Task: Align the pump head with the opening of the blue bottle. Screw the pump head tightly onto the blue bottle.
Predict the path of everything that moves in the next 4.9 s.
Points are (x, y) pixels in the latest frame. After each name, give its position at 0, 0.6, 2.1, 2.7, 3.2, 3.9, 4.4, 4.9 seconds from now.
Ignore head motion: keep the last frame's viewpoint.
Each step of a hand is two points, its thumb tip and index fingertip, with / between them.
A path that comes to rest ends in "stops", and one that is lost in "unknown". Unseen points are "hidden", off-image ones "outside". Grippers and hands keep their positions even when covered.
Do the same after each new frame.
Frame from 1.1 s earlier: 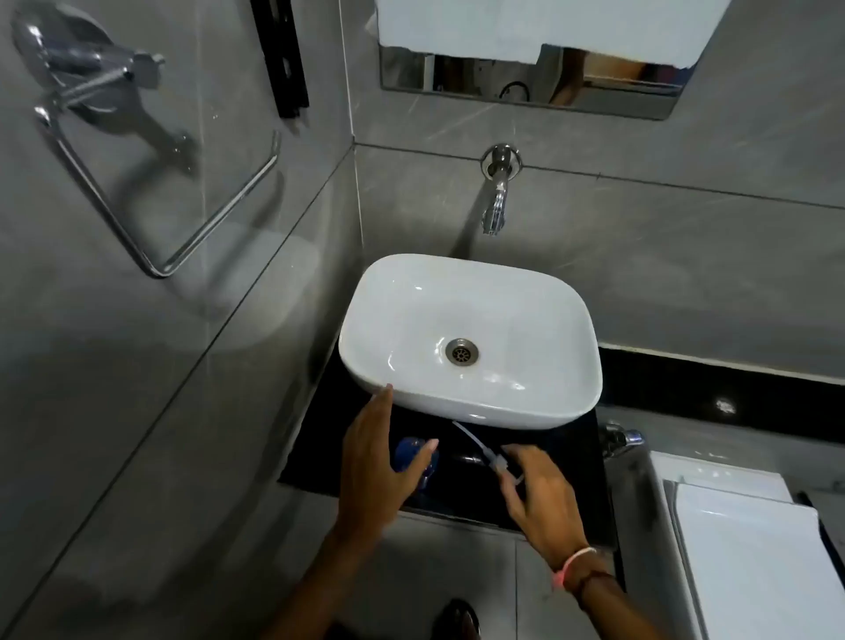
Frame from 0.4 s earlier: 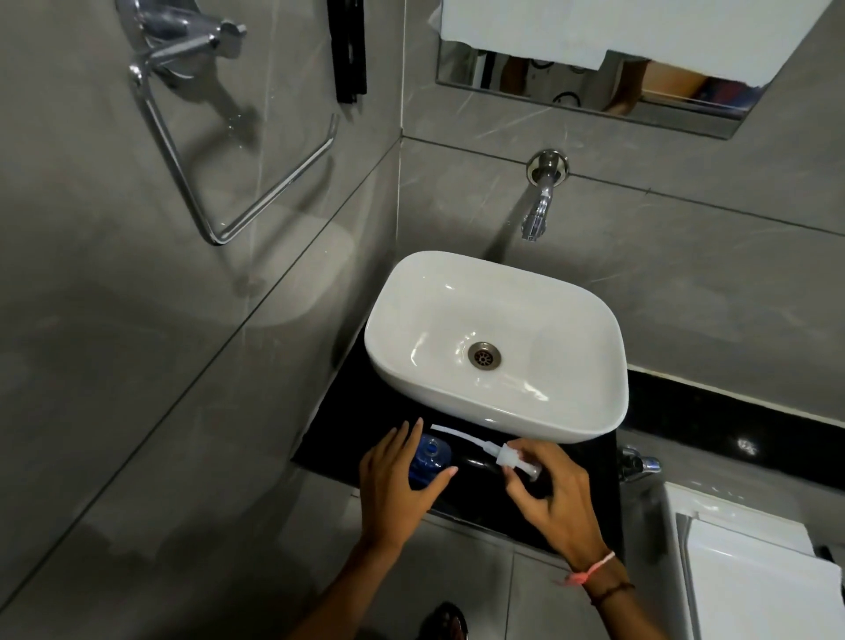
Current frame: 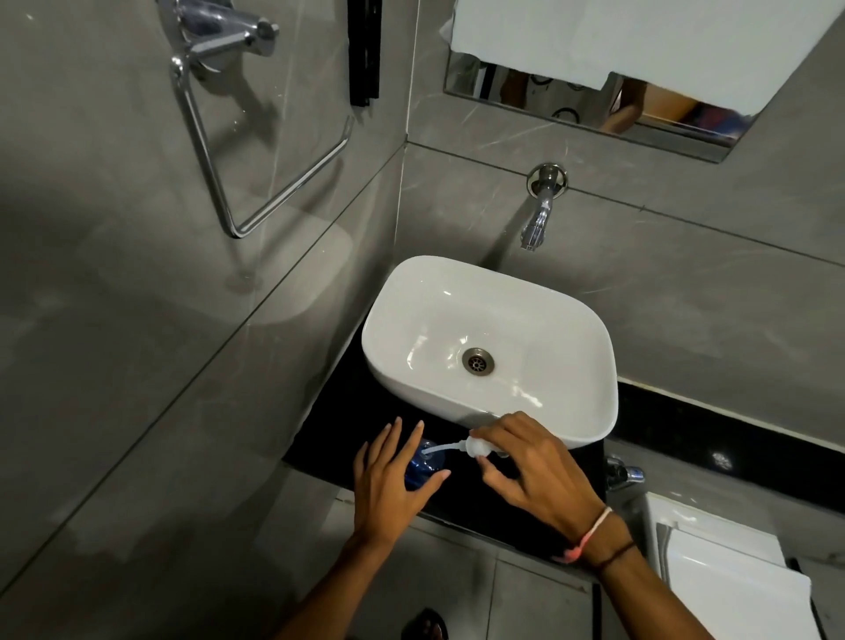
blue bottle: (424, 466) (416, 467) (418, 469) (420, 469) (416, 468) (416, 470) (417, 470) (355, 437)
white pump head with tube: (477, 447) (432, 446) (426, 443) (426, 444) (428, 446) (426, 448) (427, 448) (354, 416)
left hand: (448, 472)/(419, 426) (438, 475)/(414, 433) (431, 486)/(410, 445) (430, 485)/(411, 448) (442, 475)/(411, 443) (437, 483)/(412, 440) (437, 482)/(415, 440) (377, 447)/(351, 420)
right hand: (476, 458)/(469, 439) (416, 462)/(426, 434) (419, 458)/(417, 430) (414, 453)/(420, 425) (431, 453)/(431, 429) (420, 465)/(433, 443) (430, 456)/(432, 451) (458, 433)/(475, 398)

